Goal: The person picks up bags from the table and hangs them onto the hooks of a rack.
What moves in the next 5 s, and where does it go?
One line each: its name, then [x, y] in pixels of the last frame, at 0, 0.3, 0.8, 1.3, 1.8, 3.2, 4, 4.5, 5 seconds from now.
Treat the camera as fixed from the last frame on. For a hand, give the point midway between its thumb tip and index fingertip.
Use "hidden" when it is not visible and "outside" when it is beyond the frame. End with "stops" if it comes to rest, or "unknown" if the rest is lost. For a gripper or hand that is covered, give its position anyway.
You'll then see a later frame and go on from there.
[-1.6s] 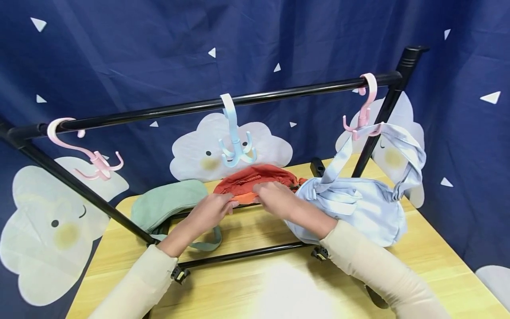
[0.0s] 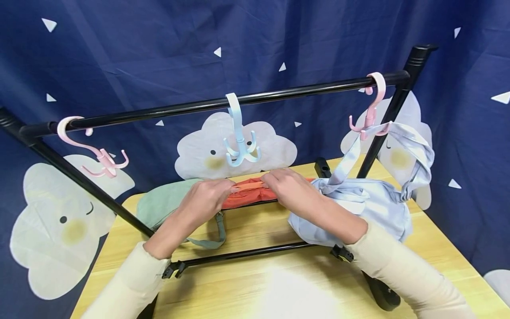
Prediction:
red bag with orange strap: [251, 193] [250, 195] [246, 214] [247, 212] [248, 210] [244, 198] [244, 192] [244, 193] [245, 198]
left hand: [229, 194] [227, 192] [227, 191] [223, 190] [225, 185] [214, 159] [215, 150] [216, 154] [217, 160]
right hand: [268, 182] [267, 181] [264, 183] [267, 181] [268, 179] [265, 148] [262, 141] [263, 144] [263, 149]

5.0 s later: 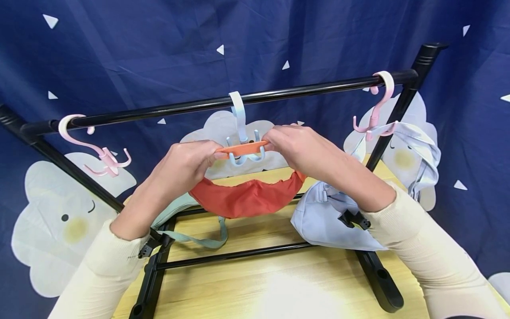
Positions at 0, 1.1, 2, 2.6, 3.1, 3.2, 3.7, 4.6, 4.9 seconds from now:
red bag with orange strap: [248, 198] [253, 203] [257, 211] [258, 213] [260, 213] [260, 213] [261, 215] stops
left hand: [219, 160] [221, 164] [231, 169] [238, 174] [236, 175] [234, 176] [231, 174] [216, 180] [210, 184]
right hand: [266, 149] [271, 154] [272, 155] [282, 157] [283, 156] [283, 156] [285, 148] [287, 152] [281, 160]

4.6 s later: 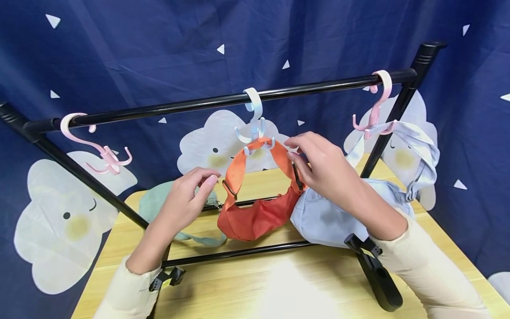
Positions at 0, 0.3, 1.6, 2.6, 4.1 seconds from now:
left hand: [216, 179] [210, 182] [192, 203] [181, 217] [179, 232]
right hand: [286, 151] [280, 159] [225, 199] [196, 227] [194, 242]

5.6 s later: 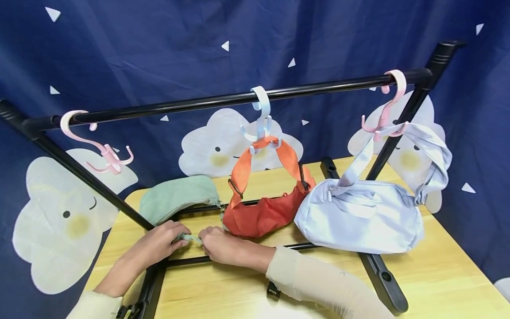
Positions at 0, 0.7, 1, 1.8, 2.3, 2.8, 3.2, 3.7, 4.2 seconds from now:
green shoulder bag: [178, 195] [178, 195] [180, 196] [183, 195] [186, 195] [186, 195] [186, 196] [192, 197] [186, 201]
left hand: [186, 241] [184, 242] [185, 239] [183, 231] [180, 226] [176, 222] [171, 218] [167, 214] [160, 210]
right hand: [201, 245] [206, 243] [205, 243] [199, 237] [193, 229] [188, 226] [183, 222] [179, 215] [175, 209]

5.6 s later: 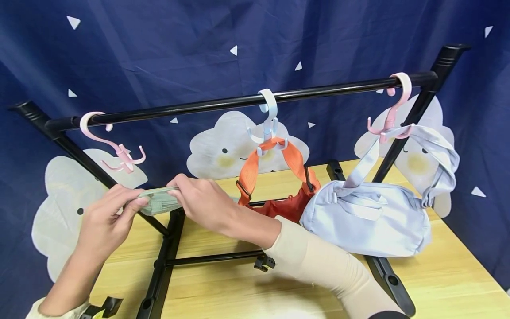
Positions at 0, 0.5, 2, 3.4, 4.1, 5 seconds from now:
green shoulder bag: [164, 201] [179, 220] [161, 218] [156, 207] [159, 204] [166, 206]
left hand: [143, 199] [129, 194] [94, 174] [82, 152] [85, 151] [95, 161]
right hand: [166, 191] [158, 189] [132, 169] [124, 156] [129, 156] [139, 162]

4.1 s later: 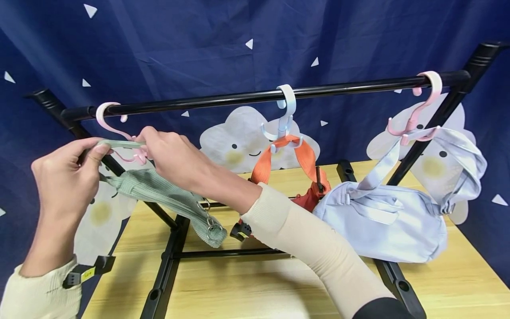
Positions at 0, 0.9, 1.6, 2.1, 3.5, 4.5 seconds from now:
green shoulder bag: [171, 198] [177, 201] [182, 203] [187, 206] [198, 216] [202, 217]
left hand: [99, 142] [109, 153] [115, 159] [120, 165] [134, 171] [130, 177]
right hand: [142, 149] [152, 155] [156, 159] [158, 160] [175, 173] [189, 181]

